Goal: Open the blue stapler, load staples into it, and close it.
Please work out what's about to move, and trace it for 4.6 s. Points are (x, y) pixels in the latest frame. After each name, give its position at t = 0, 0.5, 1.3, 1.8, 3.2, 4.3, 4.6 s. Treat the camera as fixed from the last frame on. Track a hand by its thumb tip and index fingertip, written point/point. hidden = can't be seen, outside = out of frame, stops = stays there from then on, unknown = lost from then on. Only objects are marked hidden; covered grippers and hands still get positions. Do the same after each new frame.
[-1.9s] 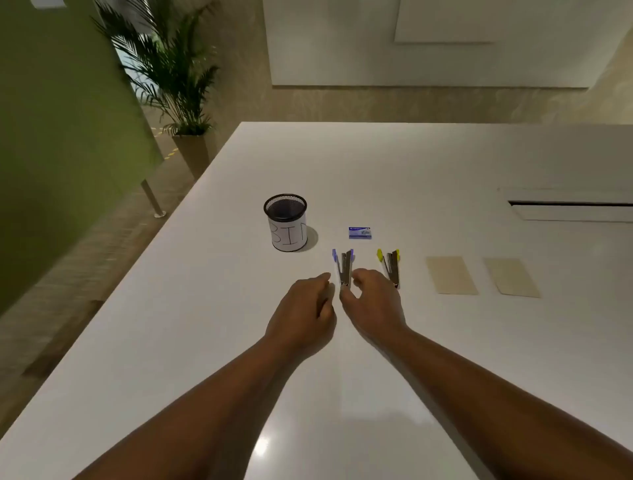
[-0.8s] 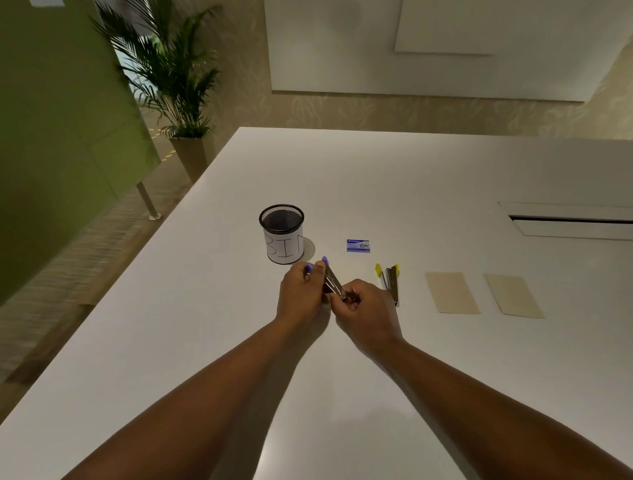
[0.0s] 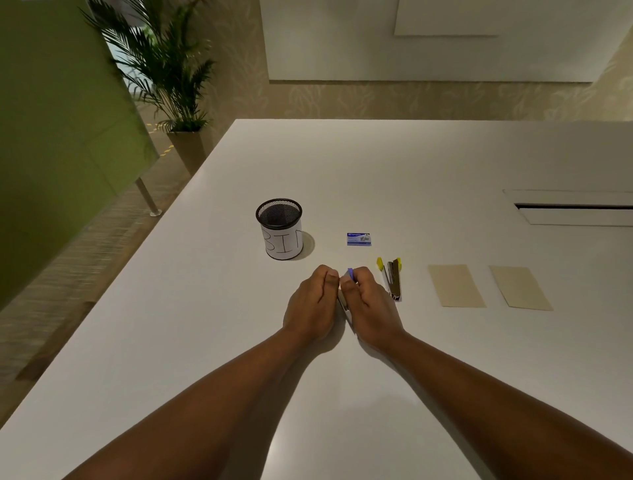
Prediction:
left hand: (330, 269)/(335, 289) (314, 256)/(322, 269) (312, 266)/(320, 261) (326, 271)/(330, 282) (326, 270)/(332, 279) (337, 265)/(337, 273) (336, 264)/(336, 275)
right hand: (349, 271)/(350, 286) (359, 265)/(364, 278) (356, 312)/(356, 315) (350, 312)/(354, 318) (342, 310)/(337, 260) (340, 307)/(336, 272) (339, 307)/(336, 276)

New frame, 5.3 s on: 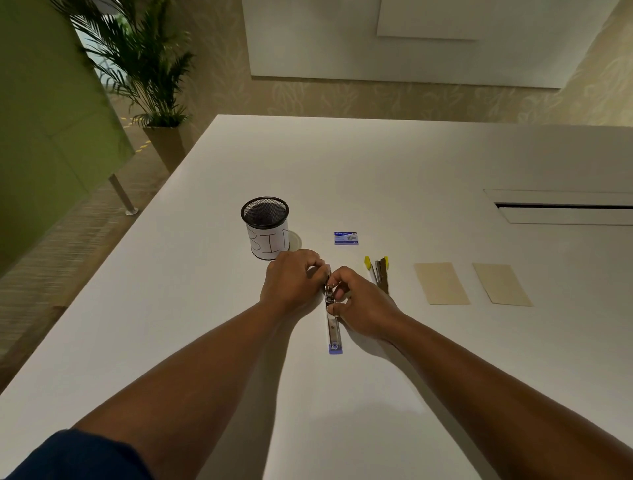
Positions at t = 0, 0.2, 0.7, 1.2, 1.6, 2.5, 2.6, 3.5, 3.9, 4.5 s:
left hand: (324, 266)/(326, 276) (324, 266)/(328, 274) (316, 255)/(318, 257) (354, 239)/(344, 222) (347, 242)/(344, 232) stops
right hand: (327, 306)/(331, 288) (328, 306)/(331, 287) (351, 271)/(343, 255) (366, 235)/(361, 228) (356, 244)/(353, 233) (367, 235)/(359, 235) (365, 234)/(358, 235) (365, 234)/(358, 236) (369, 232)/(362, 234) (361, 248)/(359, 250)

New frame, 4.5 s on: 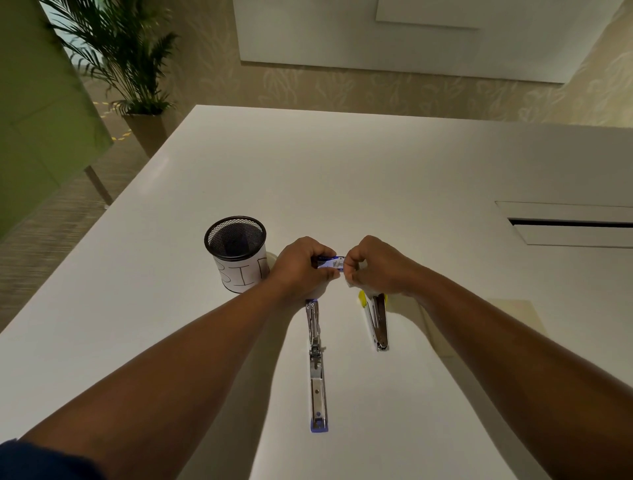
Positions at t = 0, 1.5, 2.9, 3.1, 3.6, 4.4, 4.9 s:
left hand: (336, 272)/(334, 256) (336, 270)/(335, 255) (337, 266)/(328, 247) (330, 263)/(323, 247) (322, 269)/(321, 261) (306, 311)/(310, 306) (304, 329)/(309, 326)
right hand: (355, 278)/(352, 283) (350, 265)/(348, 263) (358, 284)/(352, 279) (358, 282)/(356, 283) (341, 288)/(344, 285) (314, 339)/(312, 335) (318, 357)/(310, 349)

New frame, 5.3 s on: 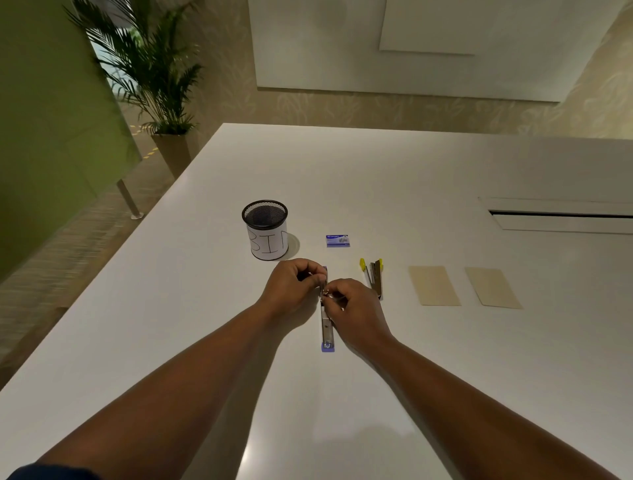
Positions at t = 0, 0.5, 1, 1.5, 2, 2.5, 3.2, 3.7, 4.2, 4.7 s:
left hand: (318, 283)/(323, 279) (317, 281)/(321, 282) (318, 284)/(323, 283) (318, 285)/(324, 284) (322, 286)/(319, 261) (318, 270)/(321, 272) (318, 268)/(321, 272) (318, 269)/(321, 272) (318, 269)/(322, 273) (323, 275)/(322, 273)
right hand: (326, 299)/(320, 295) (326, 299)/(321, 294) (327, 298)/(321, 293) (327, 299)/(321, 293) (328, 298)/(322, 296) (327, 299)/(323, 294) (319, 294)/(319, 283) (329, 290)/(321, 278) (324, 285)/(325, 272) (327, 283)/(329, 282)

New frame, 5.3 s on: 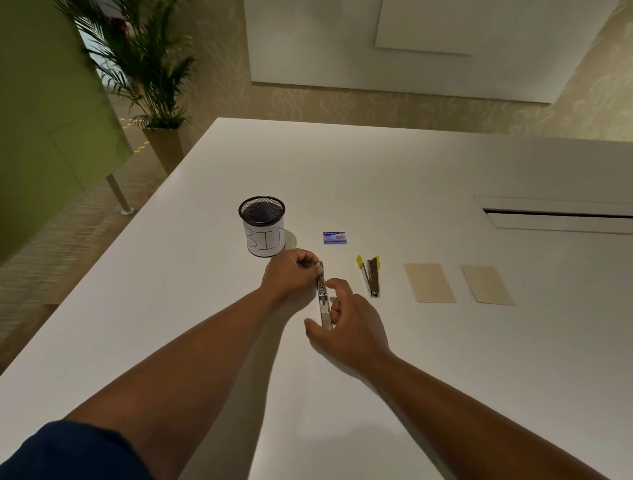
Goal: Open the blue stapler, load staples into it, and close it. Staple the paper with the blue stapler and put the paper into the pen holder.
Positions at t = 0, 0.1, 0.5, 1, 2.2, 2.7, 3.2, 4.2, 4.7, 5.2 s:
blue stapler: (323, 302) (324, 302) (333, 298) (327, 272) (324, 273) (320, 272) (316, 280) (315, 282) (319, 275) (393, 276)
left hand: (318, 267)/(319, 267) (319, 267)/(320, 267) (320, 267)/(320, 269) (316, 269)/(324, 273) (312, 260)/(322, 264) (306, 261)/(322, 268) (313, 252)/(307, 271) (310, 249)/(305, 271) (302, 252)/(310, 261) (344, 258)/(344, 272)
right hand: (311, 320)/(324, 287) (313, 327)/(322, 291) (333, 312)/(343, 300) (324, 278)/(330, 280) (314, 271)/(323, 256) (313, 274)/(317, 258) (311, 284)/(315, 291) (312, 284)/(319, 294) (311, 278)/(322, 285) (391, 278)/(402, 291)

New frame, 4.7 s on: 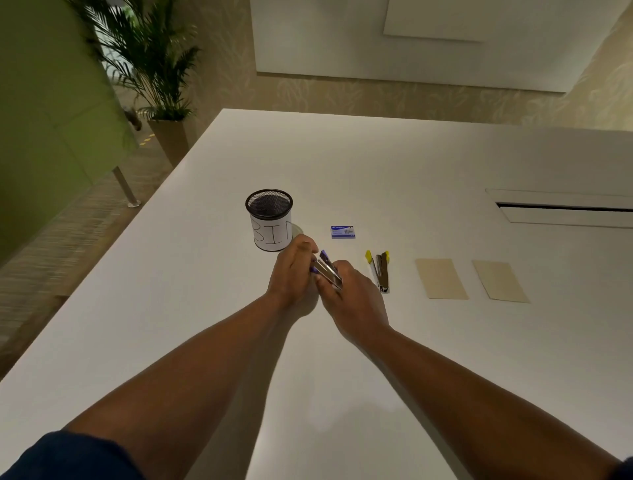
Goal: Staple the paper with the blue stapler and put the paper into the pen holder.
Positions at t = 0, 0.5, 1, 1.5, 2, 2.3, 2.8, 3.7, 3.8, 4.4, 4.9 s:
blue stapler: (327, 270) (404, 272) (498, 278) (510, 278) (470, 273) (388, 268) (352, 272) (358, 271) (361, 269) (357, 271) (355, 272)
beige paper sheet: (441, 278) (441, 278) (441, 278) (447, 283) (404, 253) (347, 253) (328, 289) (329, 293) (329, 293) stops
left hand: (310, 247)/(318, 256) (353, 254)/(354, 267) (456, 293)/(442, 248) (452, 293)/(441, 279) (420, 255)/(414, 247) (356, 260)/(353, 228) (325, 276)/(329, 270) (325, 275)/(325, 276) (324, 275)/(326, 277) (330, 277)/(325, 272) (326, 279)/(325, 279)
right hand: (320, 273)/(331, 280) (402, 274)/(413, 288) (492, 285)/(488, 294) (495, 286)/(499, 294) (444, 263)/(436, 273) (367, 262)/(364, 253) (329, 269)/(327, 278) (335, 271)/(335, 262) (337, 270)/(335, 260) (333, 274)/(331, 282) (332, 275)/(333, 284)

